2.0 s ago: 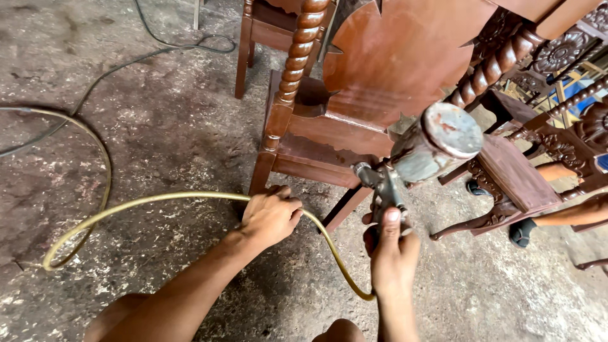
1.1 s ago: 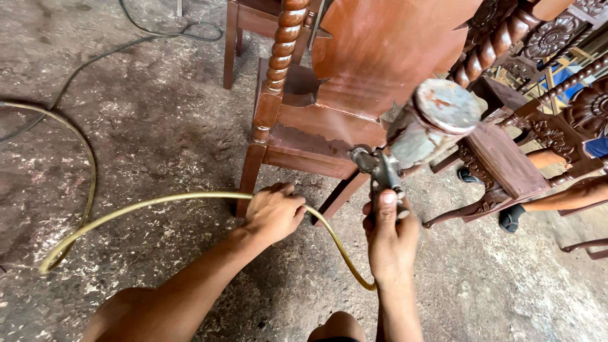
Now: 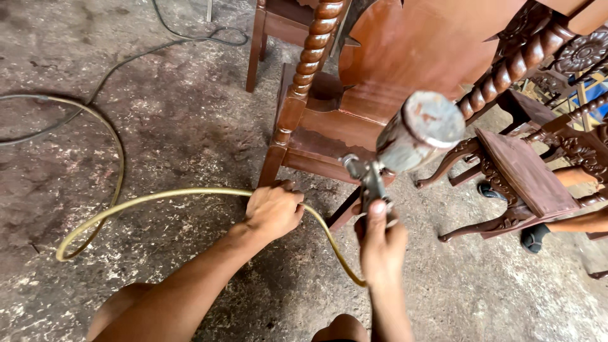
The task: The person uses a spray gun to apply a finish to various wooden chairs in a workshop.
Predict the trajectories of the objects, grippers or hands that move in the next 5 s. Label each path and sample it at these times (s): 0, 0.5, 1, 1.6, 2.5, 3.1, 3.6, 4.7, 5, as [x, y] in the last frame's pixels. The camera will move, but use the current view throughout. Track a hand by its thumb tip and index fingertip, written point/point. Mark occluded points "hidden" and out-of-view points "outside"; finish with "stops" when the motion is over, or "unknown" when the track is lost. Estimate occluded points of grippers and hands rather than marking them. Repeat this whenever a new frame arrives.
metal spray gun with paint cup: [391, 161] [355, 175] [377, 183] [339, 179] [349, 173] [381, 186] [400, 224] [425, 167] [424, 176]
long yellow air hose: [161, 194] [158, 198] [159, 201] [160, 204] [162, 214] [177, 217] [180, 220] [200, 219] [198, 217]
left hand: [301, 208]/[300, 203] [291, 210]/[289, 205] [292, 211]/[291, 205] [284, 211]/[280, 220] [286, 221]/[281, 226] [299, 229]/[298, 234] [298, 233]/[299, 241] [332, 230]/[334, 227] [331, 230]/[333, 228]
right hand: [378, 201]/[358, 213] [340, 213]/[335, 215] [354, 225]/[345, 225] [325, 212]/[321, 221] [339, 202]/[330, 218] [369, 214]/[358, 227] [372, 244]/[363, 249] [408, 182]/[409, 203] [407, 192]/[405, 218]

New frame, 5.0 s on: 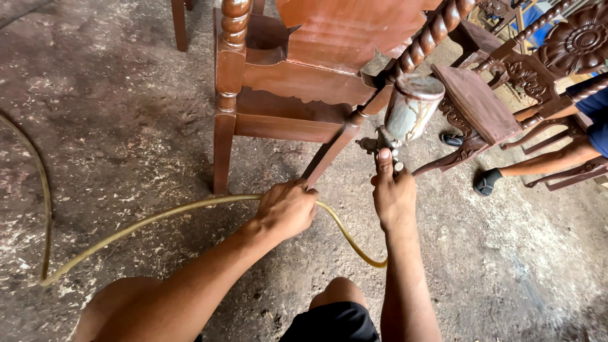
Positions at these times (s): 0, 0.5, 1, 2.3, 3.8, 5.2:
metal spray gun with paint cup: [397, 131] [414, 160] [414, 162] [451, 183] [412, 64] [411, 124]
long yellow air hose: [150, 220] [151, 219] [153, 219] [163, 226] [141, 222] [133, 222]
left hand: [307, 203]/[308, 200] [296, 201]/[301, 193] [299, 202]/[299, 195] [304, 210]/[300, 206] [307, 185]/[297, 181] [298, 195]/[289, 190]
right hand: [382, 151]/[381, 177] [384, 185]/[378, 194] [385, 190]/[379, 198] [418, 215]/[403, 214] [424, 87]/[390, 126] [403, 171]/[376, 183]

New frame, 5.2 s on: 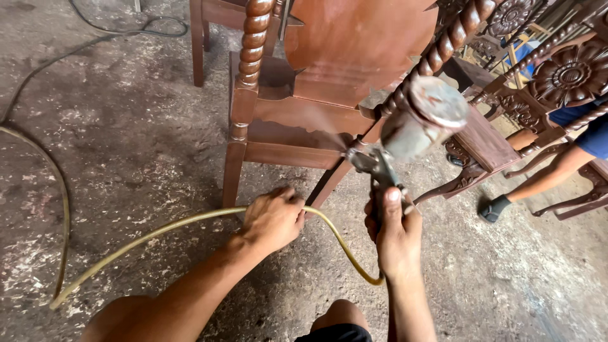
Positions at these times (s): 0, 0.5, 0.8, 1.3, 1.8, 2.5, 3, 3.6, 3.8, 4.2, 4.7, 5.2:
metal spray gun with paint cup: [399, 147] [385, 173] [398, 194] [424, 157] [438, 106] [402, 101] [419, 139] [385, 216] [394, 217] [362, 231] [345, 242] [353, 234]
long yellow air hose: [147, 237] [151, 238] [150, 242] [157, 252] [161, 249] [153, 246] [151, 248] [164, 270] [167, 271] [158, 286] [155, 295] [151, 298]
left hand: [300, 214]/[292, 210] [295, 217]/[292, 211] [291, 224]/[290, 217] [300, 225]/[294, 221] [312, 221]/[308, 213] [306, 217]/[300, 211] [302, 227]/[298, 221] [286, 254]/[287, 256] [285, 250]/[290, 243] [268, 263]/[267, 265] [261, 262]/[260, 265] [259, 258]/[260, 259]
right hand: [392, 189]/[370, 202] [374, 221]/[359, 216] [371, 236]/[354, 229] [409, 202]/[384, 213] [436, 127]/[411, 150] [405, 125]/[385, 153] [414, 177]/[394, 189] [367, 241]/[358, 248] [374, 246]/[364, 247] [346, 245]/[341, 255] [334, 249]/[326, 261] [339, 248]/[331, 256]

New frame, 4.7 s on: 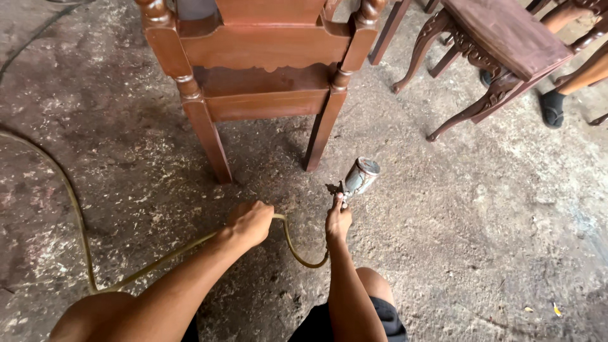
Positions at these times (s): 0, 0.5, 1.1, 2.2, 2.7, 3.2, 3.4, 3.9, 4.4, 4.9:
metal spray gun with paint cup: [352, 184] [358, 176] [315, 171] [259, 162] [290, 163] [282, 170] [297, 177] [329, 132] [243, 8] [260, 11]
long yellow air hose: [161, 260] [160, 262] [135, 261] [71, 267] [96, 261] [108, 259] [94, 257] outside hidden hidden
left hand: [263, 217]/[262, 220] [260, 212]/[262, 214] [240, 215]/[242, 215] [185, 199]/[184, 206] [208, 195]/[206, 206] [215, 196]/[213, 200] [220, 195]/[220, 196] outside outside outside/[16, 118]
right hand: [340, 193]/[335, 205] [343, 192]/[337, 201] [305, 198]/[303, 202] [247, 207]/[250, 202] [270, 201]/[273, 198] [262, 216]/[269, 198] [267, 217]/[279, 200] [318, 206]/[293, 218] [236, 50]/[245, 106] [264, 43]/[269, 87]

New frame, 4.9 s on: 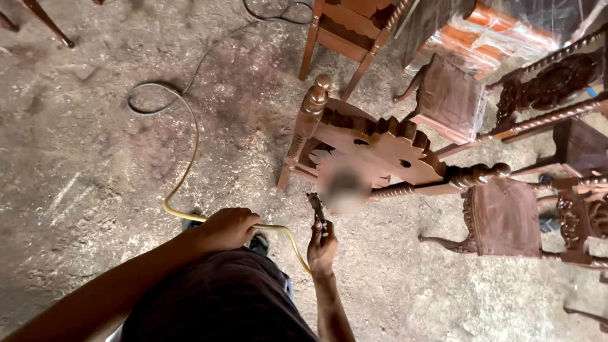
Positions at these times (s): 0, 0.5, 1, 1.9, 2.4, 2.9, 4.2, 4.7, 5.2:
metal spray gun with paint cup: [329, 200] [331, 200] [341, 215] [350, 219] [329, 206] [333, 210] [364, 228] [208, 178] [84, 303]
long yellow air hose: [169, 209] [181, 213] [187, 211] [192, 211] [189, 214] [192, 215] [170, 226] [121, 253] outside
left hand: [253, 230]/[253, 229] [262, 233]/[261, 232] [265, 238]/[264, 237] [270, 238]/[269, 238] [268, 237]/[268, 235] [270, 237]/[270, 234] [241, 232]/[241, 231] [213, 273]/[220, 216] [144, 270]/[170, 223]
right hand: [319, 222]/[316, 225] [321, 222]/[317, 227] [326, 237]/[322, 241] [337, 244]/[329, 245] [320, 233]/[317, 233] [323, 238]/[322, 234] [332, 256]/[335, 246] [210, 245]/[211, 231] outside/[35, 312]

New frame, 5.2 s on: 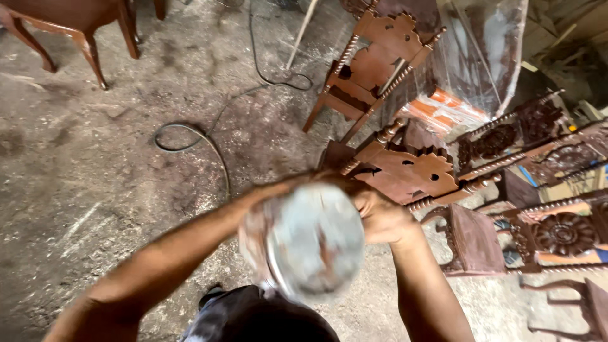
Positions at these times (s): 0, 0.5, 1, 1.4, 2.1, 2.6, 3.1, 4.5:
metal spray gun with paint cup: [302, 237] [320, 207] [321, 183] [311, 166] [418, 193] [494, 291] [374, 246] [354, 233]
long yellow air hose: [227, 188] [224, 246] [229, 236] [227, 234] [243, 243] [210, 213] [257, 206] [249, 216]
left hand: [318, 226]/[326, 200] [264, 204]/[259, 207] [279, 225]/[275, 214] [273, 222]/[275, 224] [294, 279]/[292, 276] [272, 258]/[265, 259] [298, 254]/[293, 253] [296, 264]/[296, 261]
right hand: [332, 233]/[321, 219] [324, 233]/[339, 210] [288, 194]/[286, 197] [285, 198]/[285, 187] [415, 216]/[393, 200] [483, 293]/[465, 281] [367, 264]/[357, 267] [350, 257]/[348, 250]

